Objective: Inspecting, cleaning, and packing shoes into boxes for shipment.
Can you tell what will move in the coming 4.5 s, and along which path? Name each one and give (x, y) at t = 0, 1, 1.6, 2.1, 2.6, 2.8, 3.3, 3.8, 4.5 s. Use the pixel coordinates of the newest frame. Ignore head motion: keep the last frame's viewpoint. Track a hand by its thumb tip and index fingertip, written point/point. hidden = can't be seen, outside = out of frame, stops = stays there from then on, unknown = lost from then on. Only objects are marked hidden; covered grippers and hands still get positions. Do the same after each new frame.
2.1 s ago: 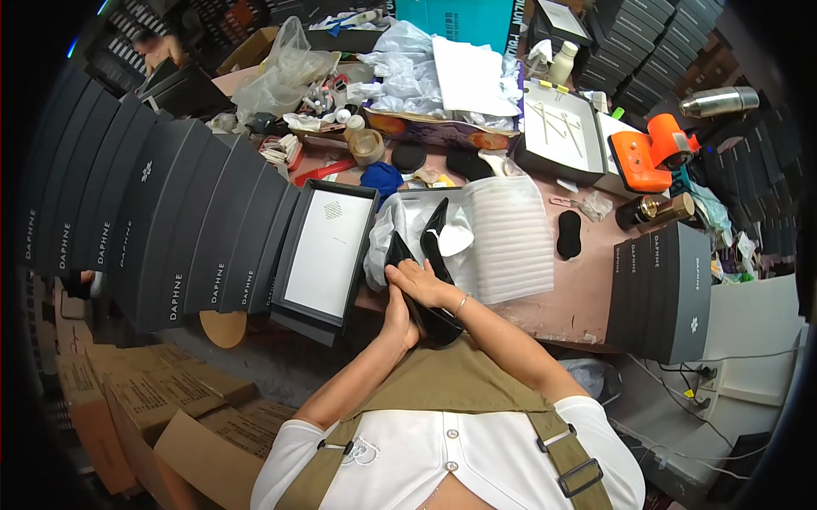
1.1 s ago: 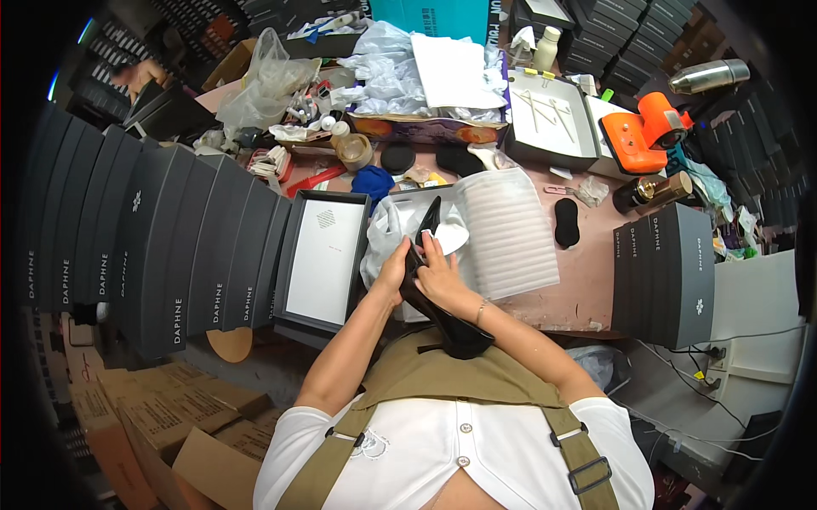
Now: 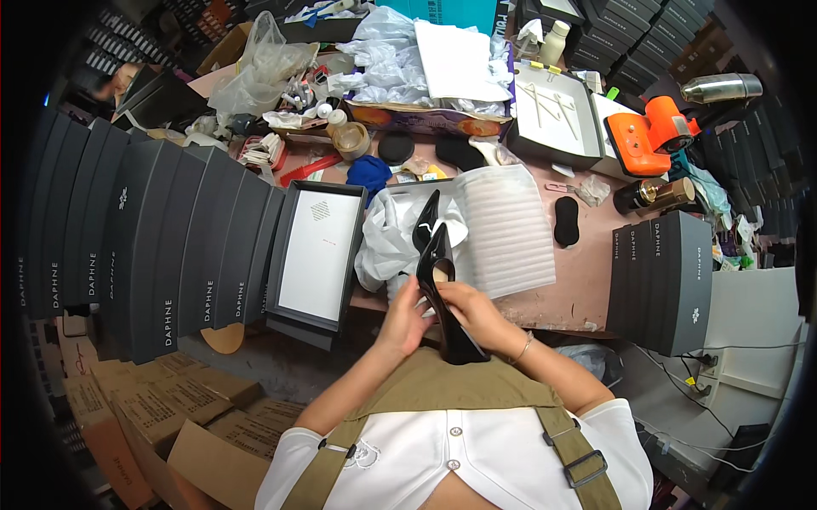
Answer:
black patent high-heeled shoe: (443, 293) (421, 288) (416, 291) (415, 290) (419, 299) (413, 296) (424, 291) (427, 259) (399, 302)
white toe insert: (454, 231) (415, 275) (407, 276) (406, 267) (405, 276) (407, 271) (411, 265) (421, 248) hidden
left hand: (409, 275)/(427, 276) (383, 265)/(426, 260) (384, 271)/(422, 268) (378, 271)/(421, 272) (397, 284)/(420, 281) (399, 280)/(422, 283) (411, 271)/(412, 261) (411, 254)/(410, 211) (431, 275)/(456, 278)
right hand: (445, 306)/(434, 295) (429, 299)/(424, 272) (422, 300)/(421, 295) (457, 209)/(456, 198) (424, 264)/(415, 222) (454, 230)/(451, 221) (427, 278)/(422, 260) (456, 289)/(470, 224) (458, 290)/(438, 263)

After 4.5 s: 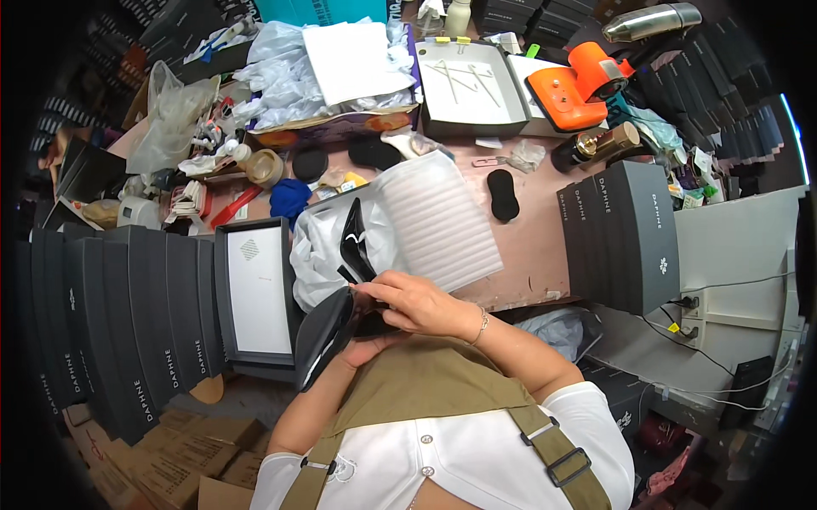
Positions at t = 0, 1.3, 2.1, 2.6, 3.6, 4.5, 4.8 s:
black patent high-heeled shoe: (334, 331) (340, 309) (412, 224) (414, 248) (454, 233) stops
black patent high-heeled shoe: (355, 245) (355, 245) (355, 245) (355, 245) (355, 273) (350, 294) (358, 308)
black oval sponge: (503, 196) (424, 357) (498, 228) stops
white toe insert: hidden hidden hidden hidden (342, 256) (368, 243) (366, 229)
left hand: (365, 294)/(392, 289) (327, 260)/(355, 260) (408, 274)/(403, 265) (422, 302)/(401, 273) (344, 273)/(355, 266) (320, 291)/(345, 281) (333, 303)/(343, 294)
right hand: (389, 307)/(359, 287) (429, 341)/(411, 345) (420, 271)/(423, 229) (437, 252)/(422, 231) (355, 269)/(356, 250) (373, 262)/(380, 257) (350, 300)/(345, 285)

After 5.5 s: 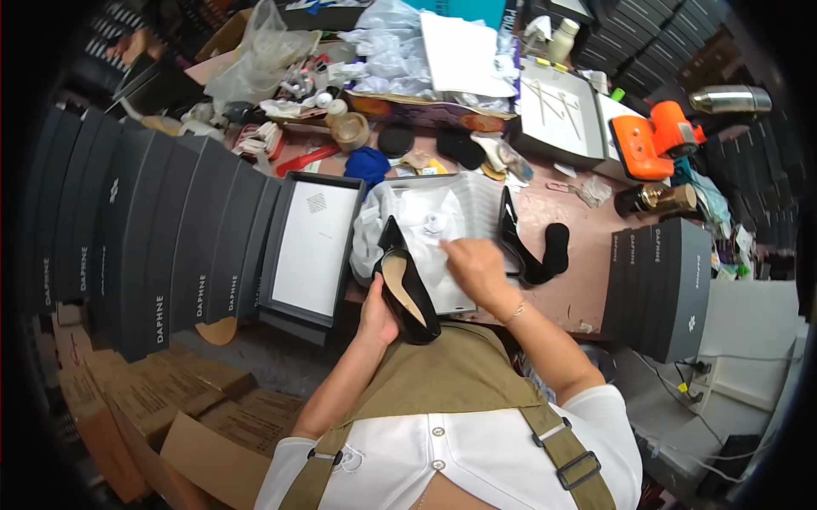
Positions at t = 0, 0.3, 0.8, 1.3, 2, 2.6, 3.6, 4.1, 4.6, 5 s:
black patent high-heeled shoe: (403, 280) (421, 286) (415, 316) (423, 319) (421, 318) (426, 320) (415, 286) (403, 289) (417, 287) (427, 310)
white toe insert: (448, 210) (448, 210) (448, 210) (448, 210) (448, 210) (448, 210) (409, 274) (394, 271) (409, 268) (408, 270)
left hand: (378, 273)/(401, 267) (392, 271)/(401, 264) (380, 236)/(390, 248) (391, 233)/(405, 242) (396, 231)/(411, 242) (390, 234)/(402, 244) (374, 264)/(408, 259) (397, 283)/(392, 270) (400, 274)/(391, 265) (399, 283)/(392, 271)
right hand: (446, 262)/(445, 244) (394, 273)/(395, 264) (379, 291)/(386, 290) (407, 295)/(405, 283) (399, 283)/(407, 274) (394, 301)/(401, 294) (425, 289)/(429, 283) (416, 211)/(423, 205) (435, 243)/(437, 225) (404, 277)/(381, 237)

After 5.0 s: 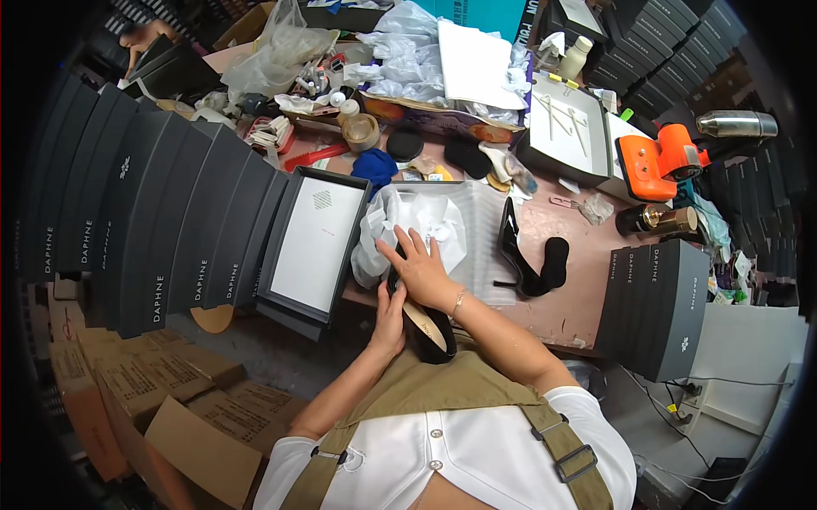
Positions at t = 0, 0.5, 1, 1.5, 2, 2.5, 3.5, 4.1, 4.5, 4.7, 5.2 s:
black patent high-heeled shoe: (424, 314) (414, 298) (428, 294) (439, 280) (450, 271) (414, 325) (386, 283) (374, 324) (376, 291) (382, 253) (413, 258)
black oval sponge: (554, 263) (554, 263) (554, 263) (554, 263) (554, 263) (554, 263) (447, 368) (412, 326) (458, 351) (566, 260) (562, 273)
white toe insert: (409, 273) (408, 277) (424, 268) (438, 251) hidden hidden hidden hidden hidden hidden hidden
crumpled tissue paper wad: (439, 238) (438, 235) (426, 286) (432, 264) hidden hidden hidden hidden hidden hidden hidden
left hand: (399, 285)/(392, 273) (398, 279)/(394, 271) (419, 278)/(417, 262) (430, 275)/(422, 245) (406, 270)/(403, 236) (458, 318)/(463, 305) (393, 256)/(410, 253) (386, 264)/(400, 263) (386, 262)/(410, 265) (387, 262)/(414, 265) (409, 268)/(430, 274)
right hand: (404, 279)/(384, 238) (443, 248)/(438, 237) (433, 292)/(433, 286) (443, 257)/(458, 207) (453, 289)/(450, 279) (466, 311)/(458, 288) (444, 344)/(425, 332) (426, 328)/(409, 321) (471, 328)/(451, 313) (562, 272)/(566, 254) (447, 314)/(444, 294)

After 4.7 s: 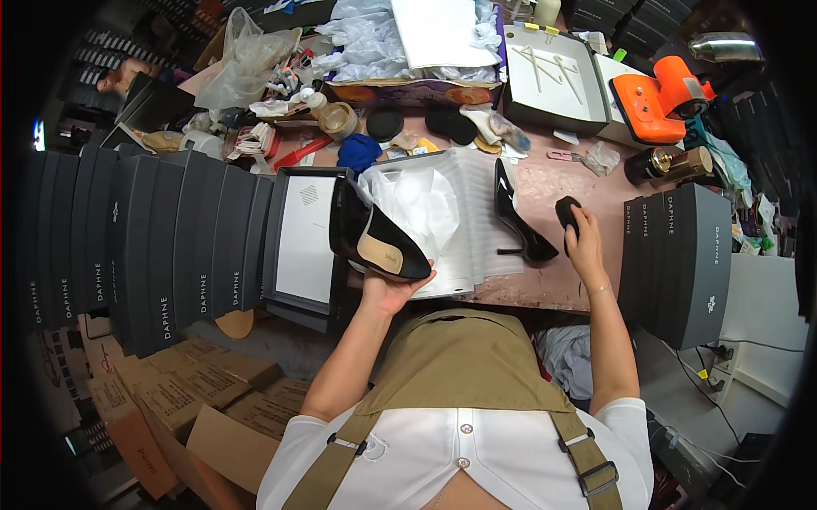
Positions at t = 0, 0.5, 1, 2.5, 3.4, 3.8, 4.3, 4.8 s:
black patent high-heeled shoe: (373, 237) (399, 238) (414, 233) (450, 245) (474, 244) (480, 241) (497, 248) (469, 249)
white translucent shoe bag: (382, 198) (382, 198) (382, 198) (382, 198) (382, 198) (275, 184) (326, 136) (401, 150)
left hand: (379, 246)/(408, 245) (401, 248)/(423, 251) (409, 249)/(436, 253) (449, 292)/(433, 258) (355, 205)/(360, 175) (212, 149)/(218, 149) (352, 120)/(348, 119) (355, 169)/(353, 161)
right hand: (567, 231)/(568, 210) (438, 292)/(432, 271) (501, 322)/(512, 303) (485, 234)/(431, 237) (519, 298)/(472, 277) (539, 254)/(471, 242) (557, 296)/(504, 281) (483, 283)/(483, 273)

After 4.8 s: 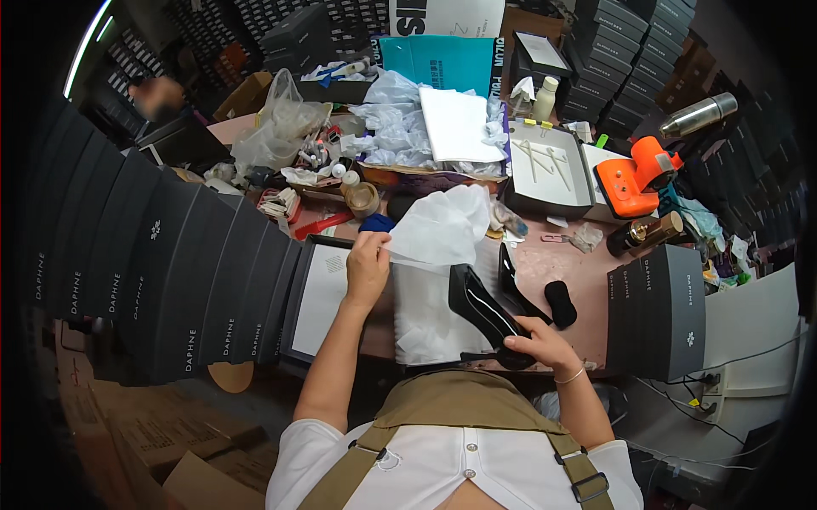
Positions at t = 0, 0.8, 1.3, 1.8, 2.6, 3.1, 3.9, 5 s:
black patent high-heeled shoe: (516, 287) (516, 287) (516, 287) (516, 287) (516, 287) (527, 284) (453, 318) (418, 334)
black patent high-heeled shoe: (488, 314) (483, 275) (440, 284) (511, 318) (470, 315) (441, 312) hidden hidden
white translucent shoe bag: (442, 229) (484, 272) (439, 277) (509, 311) (454, 311) (454, 311) (454, 311) hidden
white translucent shoe bag: (428, 319) (428, 319) (428, 319) (428, 319) (428, 262) (412, 242) (397, 282) (425, 240)
left hand: (389, 242)/(389, 236) (473, 335)/(481, 325) (404, 314)/(413, 301) (471, 346)/(465, 307) (411, 288)/(409, 274) (376, 260)/(369, 224) (401, 325)/(403, 303) (360, 271)/(393, 251)
right hand: (500, 340)/(498, 334) (492, 291)/(482, 276) (422, 323)/(431, 297) (535, 317)/(504, 311) (505, 312)/(522, 285) (536, 316)/(533, 296) (497, 312)/(468, 321) (445, 408)/(447, 341)

